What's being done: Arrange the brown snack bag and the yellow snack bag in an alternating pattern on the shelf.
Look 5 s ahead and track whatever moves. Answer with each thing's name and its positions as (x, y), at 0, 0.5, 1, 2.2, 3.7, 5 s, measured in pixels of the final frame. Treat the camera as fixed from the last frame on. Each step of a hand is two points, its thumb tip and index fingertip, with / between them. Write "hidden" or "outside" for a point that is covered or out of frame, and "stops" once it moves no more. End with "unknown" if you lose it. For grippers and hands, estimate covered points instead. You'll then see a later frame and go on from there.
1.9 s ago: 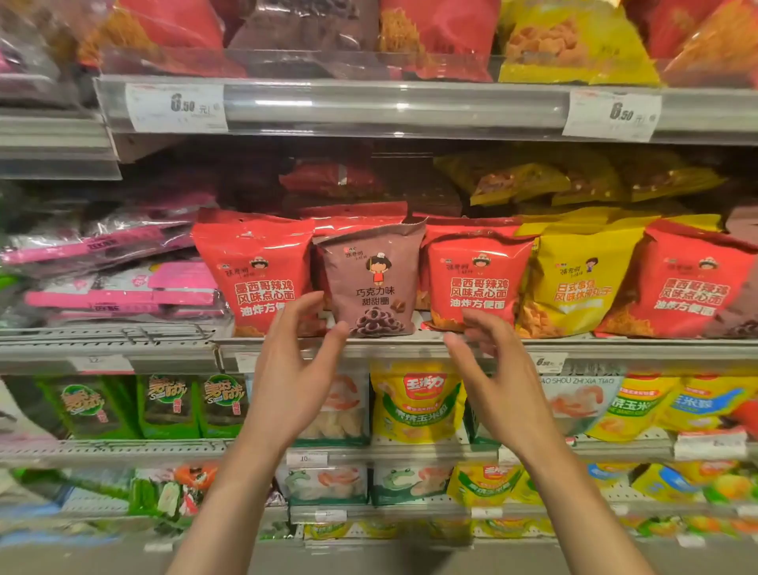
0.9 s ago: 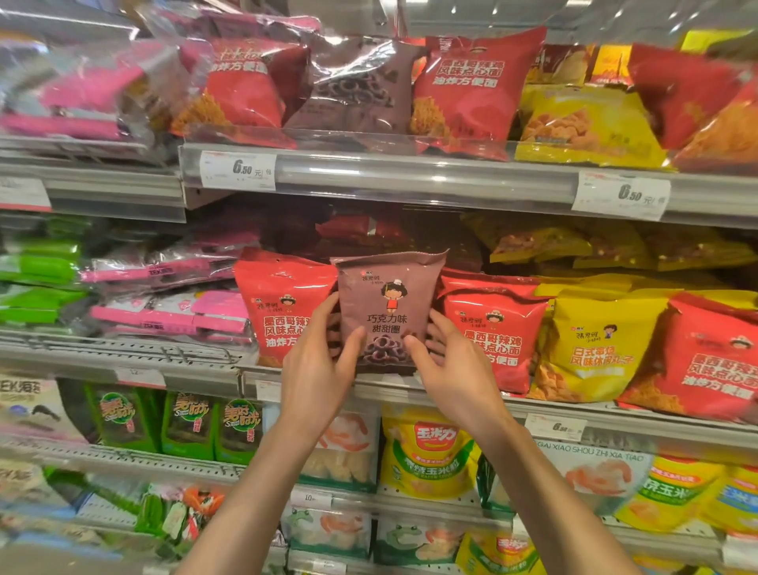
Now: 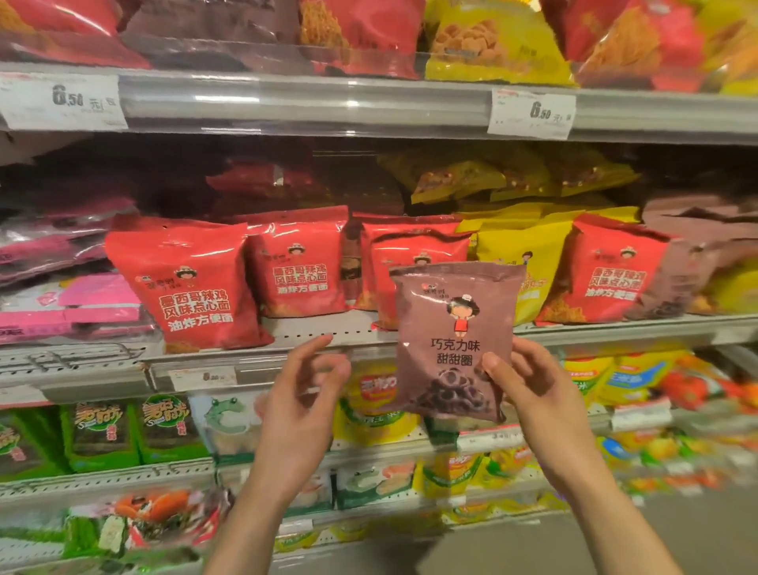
brown chocolate snack bag: (456, 340) (603, 315) (630, 279) (624, 283) (536, 270) outside
yellow snack bag: (521, 263) (521, 263) (534, 270) (533, 282) (470, 320) (682, 308)
left hand: (344, 366)/(336, 339) (495, 347)/(488, 324) (533, 282)/(475, 243) (508, 276)/(496, 290) (441, 310)/(435, 316) (646, 300)/(643, 329)
right hand: (489, 362)/(487, 345) (633, 337)/(623, 320) (657, 297)/(643, 276) (640, 297)/(651, 282) (564, 281)/(562, 263) outside

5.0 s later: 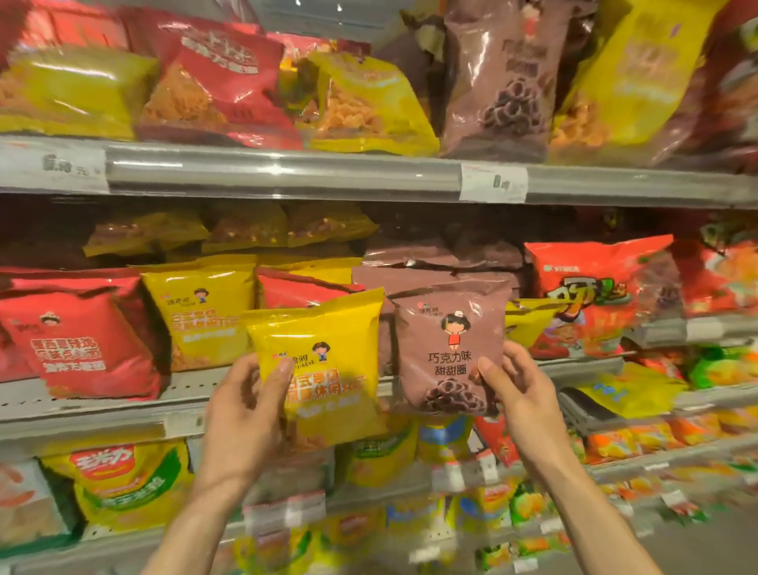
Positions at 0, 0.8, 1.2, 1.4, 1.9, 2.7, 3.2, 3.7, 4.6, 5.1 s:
brown chocolate snack bag: (451, 347) (416, 326) (427, 333) (453, 338) (486, 348) (582, 374) (557, 375) (579, 371) (553, 340) (504, 311)
yellow snack bag: (320, 370) (306, 361) (312, 366) (327, 372) (350, 374) (477, 371) (508, 376) (502, 367) (452, 370) (435, 378)
yellow snack bag: (531, 322) (531, 322) (531, 322) (531, 322) (531, 322) (531, 322) (488, 322) (481, 333) (427, 381) (412, 388)
left hand: (289, 361)/(271, 396) (272, 348)/(268, 377) (284, 353)/(282, 381) (303, 354)/(290, 382) (321, 364)/(326, 388) (461, 355)/(455, 349) (537, 348)/(522, 333) (503, 327)/(506, 340) (428, 346)/(427, 367) (409, 353)/(388, 392)
right hand: (480, 359)/(476, 343) (446, 328)/(435, 319) (460, 338)/(452, 326) (490, 344)/(483, 330) (521, 341)/(507, 331) (632, 364)/(586, 344) (595, 363)/(566, 360) (611, 348)/(575, 334) (583, 334)/(577, 333) (543, 309)/(529, 305)

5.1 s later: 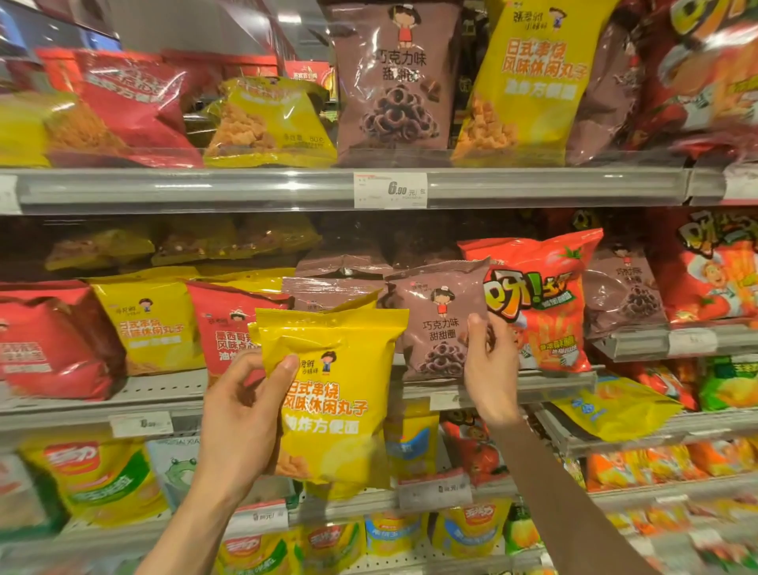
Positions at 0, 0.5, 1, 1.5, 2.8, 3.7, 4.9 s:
yellow snack bag: (322, 385) (318, 396) (329, 394) (332, 397) (110, 437) outside outside
yellow snack bag: (333, 397) (329, 406) (339, 405) (342, 407) (98, 450) (64, 338) (76, 324)
left hand: (291, 360)/(271, 398) (290, 369)/(269, 403) (301, 364)/(295, 401) (305, 369)/(309, 378) (81, 400)/(84, 422) outside outside
right hand: (477, 317)/(468, 314) (463, 321)/(465, 320) (456, 345)/(469, 334) (460, 353)/(468, 339) (171, 416)/(179, 376) (117, 305)/(149, 303) (120, 351)/(134, 363)

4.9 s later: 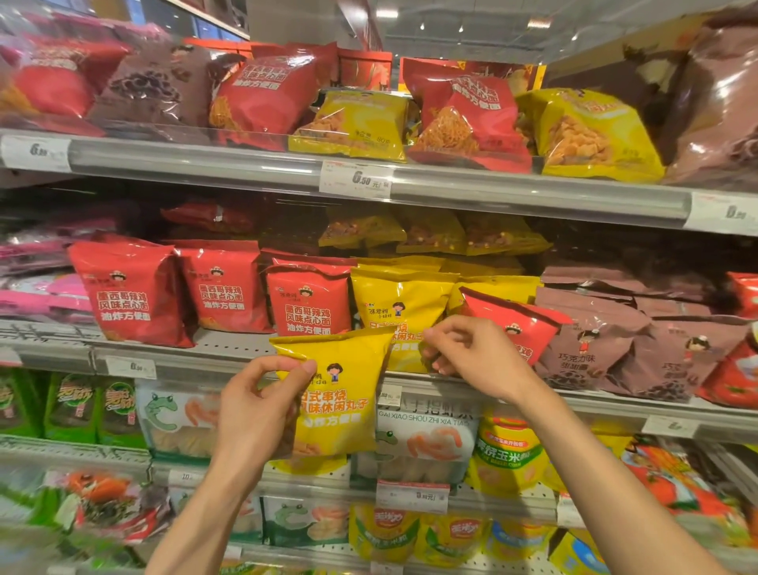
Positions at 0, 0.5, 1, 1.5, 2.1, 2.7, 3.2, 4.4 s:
yellow snack bag: (334, 391) (467, 400) (579, 399) (571, 393) (517, 341) (484, 334) stops
red snack bag: (515, 328) (515, 328) (509, 334) (493, 329) (406, 345) (405, 353) (430, 358) (363, 398)
left hand: (313, 362)/(304, 369) (432, 360)/(424, 366) (512, 334)/(476, 295) (483, 312)/(453, 306) (396, 320)/(374, 313) (394, 330)/(366, 316) (421, 333)/(392, 323) (343, 368)/(334, 365)
right hand: (424, 330)/(424, 342) (488, 402)/(487, 376) (606, 393)/(591, 367) (607, 392)/(589, 363) (544, 336)/(542, 318) (507, 324)/(501, 326) (521, 328)/(538, 345) (397, 414)/(386, 409)

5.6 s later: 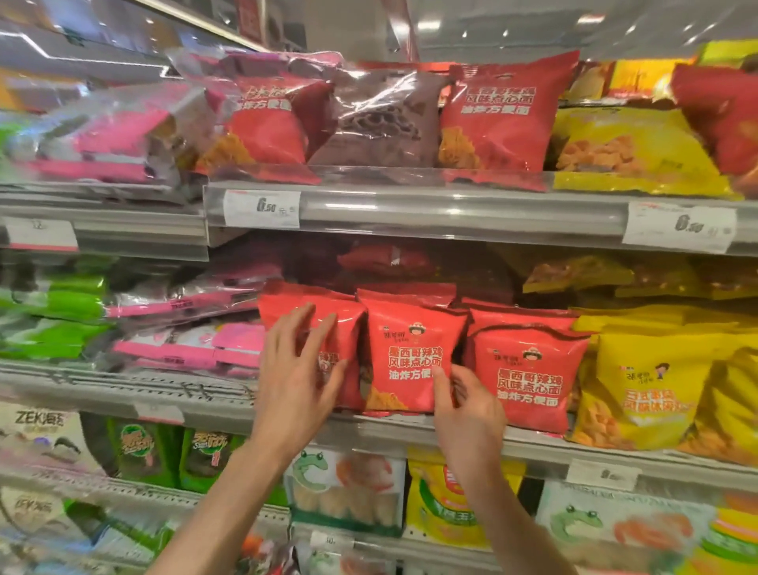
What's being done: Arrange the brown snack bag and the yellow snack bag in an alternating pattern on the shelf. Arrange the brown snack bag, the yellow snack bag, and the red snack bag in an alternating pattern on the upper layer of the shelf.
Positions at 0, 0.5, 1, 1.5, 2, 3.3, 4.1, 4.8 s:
brown chocolate snack bag: (381, 122) (381, 122) (381, 122) (381, 122) (381, 122) (380, 51) outside outside
left hand: (339, 363)/(327, 319) (380, 385)/(363, 326) (368, 379)/(354, 335) (338, 387)/(331, 349) (375, 328)/(366, 301) (332, 69)/(322, 67) (547, 282)/(547, 250) outside
right hand: (438, 366)/(439, 367) (434, 390)/(453, 342) (431, 392)/(446, 333) (470, 424)/(470, 405) (537, 349)/(532, 340) (399, 16)/outside outside outside

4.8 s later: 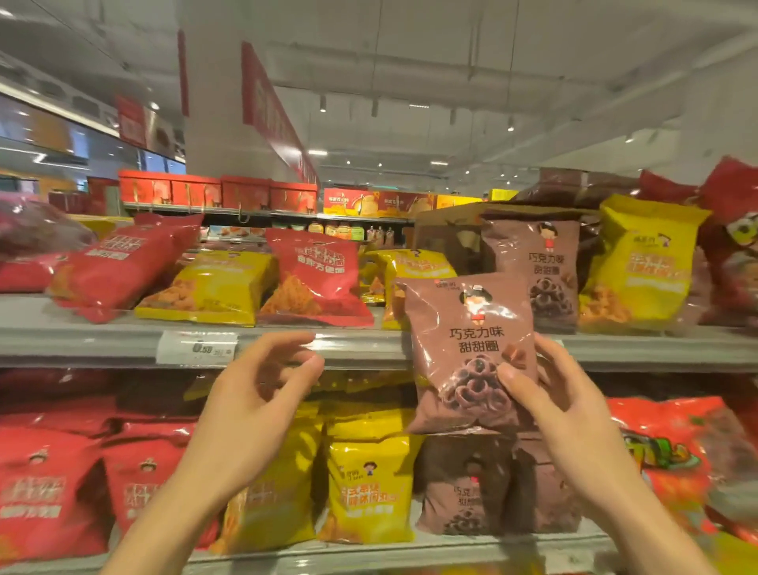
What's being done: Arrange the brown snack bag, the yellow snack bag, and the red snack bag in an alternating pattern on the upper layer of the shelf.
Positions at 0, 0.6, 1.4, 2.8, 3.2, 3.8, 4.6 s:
brown chocolate snack bag: (470, 352) (626, 297) outside (640, 268) stops
yellow snack bag: (640, 263) (640, 263) (703, 267) (658, 267) (658, 272) (651, 302) (396, 337)
left hand: (318, 360)/(319, 343) (480, 299)/(481, 281) (664, 282)/(617, 247) (599, 268)/(550, 251) (603, 275)/(547, 256) (581, 310)/(548, 293) (373, 344)/(361, 332)
right hand: (504, 374)/(510, 333) (672, 318)/(674, 278) outside (661, 278)/(684, 246) (660, 287)/(674, 245) (690, 311)/(687, 297) (444, 377)/(433, 333)

